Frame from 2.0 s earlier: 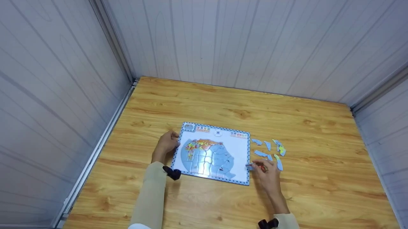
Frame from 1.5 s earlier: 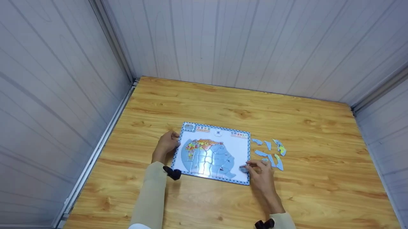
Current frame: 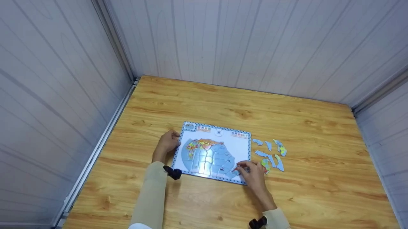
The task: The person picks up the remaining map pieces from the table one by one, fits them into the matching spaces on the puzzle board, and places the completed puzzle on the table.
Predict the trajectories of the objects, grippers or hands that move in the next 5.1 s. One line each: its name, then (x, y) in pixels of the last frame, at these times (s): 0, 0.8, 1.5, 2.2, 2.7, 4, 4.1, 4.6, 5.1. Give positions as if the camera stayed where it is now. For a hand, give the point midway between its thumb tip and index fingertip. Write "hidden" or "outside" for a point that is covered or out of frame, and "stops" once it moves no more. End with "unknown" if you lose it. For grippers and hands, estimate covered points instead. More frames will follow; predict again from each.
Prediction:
right hand: (235, 165) (233, 165) (234, 165) (243, 163) (250, 163) (265, 163) (267, 163) (273, 159) (277, 155)

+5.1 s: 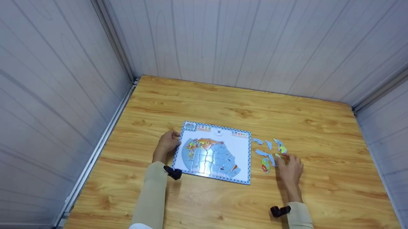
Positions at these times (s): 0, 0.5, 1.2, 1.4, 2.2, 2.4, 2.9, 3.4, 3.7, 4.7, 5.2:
blue and yellow puzzle piece: (281, 147) (281, 147) (281, 147) (281, 146) (281, 147) (281, 146) (278, 144) (271, 143) (267, 144) (253, 149) (248, 153)
right hand: (277, 155) (281, 151) (282, 150) (283, 150) (285, 148) (285, 148) (281, 146) (274, 145) (270, 145) (256, 149) (251, 152)

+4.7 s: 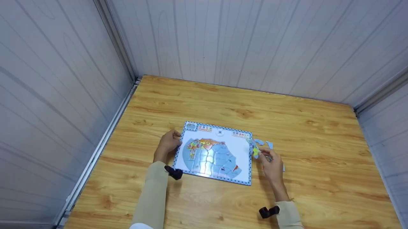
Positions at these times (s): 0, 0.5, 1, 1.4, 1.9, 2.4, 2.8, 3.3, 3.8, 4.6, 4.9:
blue and yellow puzzle piece: (254, 149) (249, 153) (246, 155) (243, 157) (240, 159) stops
right hand: (257, 150) (252, 153) (249, 155) (247, 157) (244, 159) (243, 159) (242, 160) (241, 160) stops

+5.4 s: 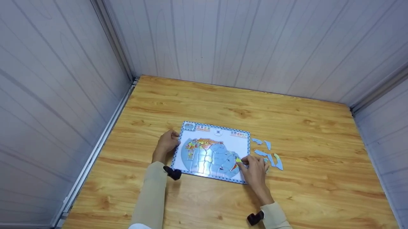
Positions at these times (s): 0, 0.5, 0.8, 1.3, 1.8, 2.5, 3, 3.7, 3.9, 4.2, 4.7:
right hand: (238, 160) (239, 159) (241, 157) (249, 155) (258, 154) (266, 151) (269, 147) (268, 143) stops

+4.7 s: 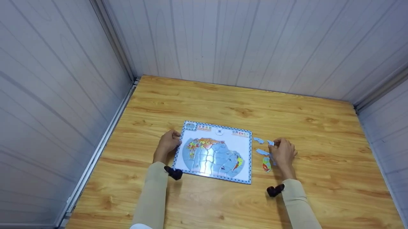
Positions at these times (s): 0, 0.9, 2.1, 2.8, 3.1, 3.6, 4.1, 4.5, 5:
small triangular blue puzzle piece: (271, 143) (269, 144) (258, 147) (250, 149) (246, 151) (243, 154) stops
right hand: (270, 142) (270, 140) (258, 143) (251, 146) (247, 148) (244, 151) stops

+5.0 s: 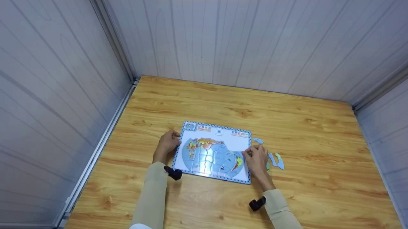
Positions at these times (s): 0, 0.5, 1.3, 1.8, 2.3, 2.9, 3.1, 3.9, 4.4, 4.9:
green and red puzzle piece: (268, 165) (268, 165) (268, 165) (268, 165) (268, 165) (268, 165) (268, 165) (266, 162) (265, 161) (264, 158)
right hand: (242, 151) (241, 152) (241, 153) (249, 151) (256, 151) (262, 156) (263, 158) (264, 160) (264, 161) (264, 158)

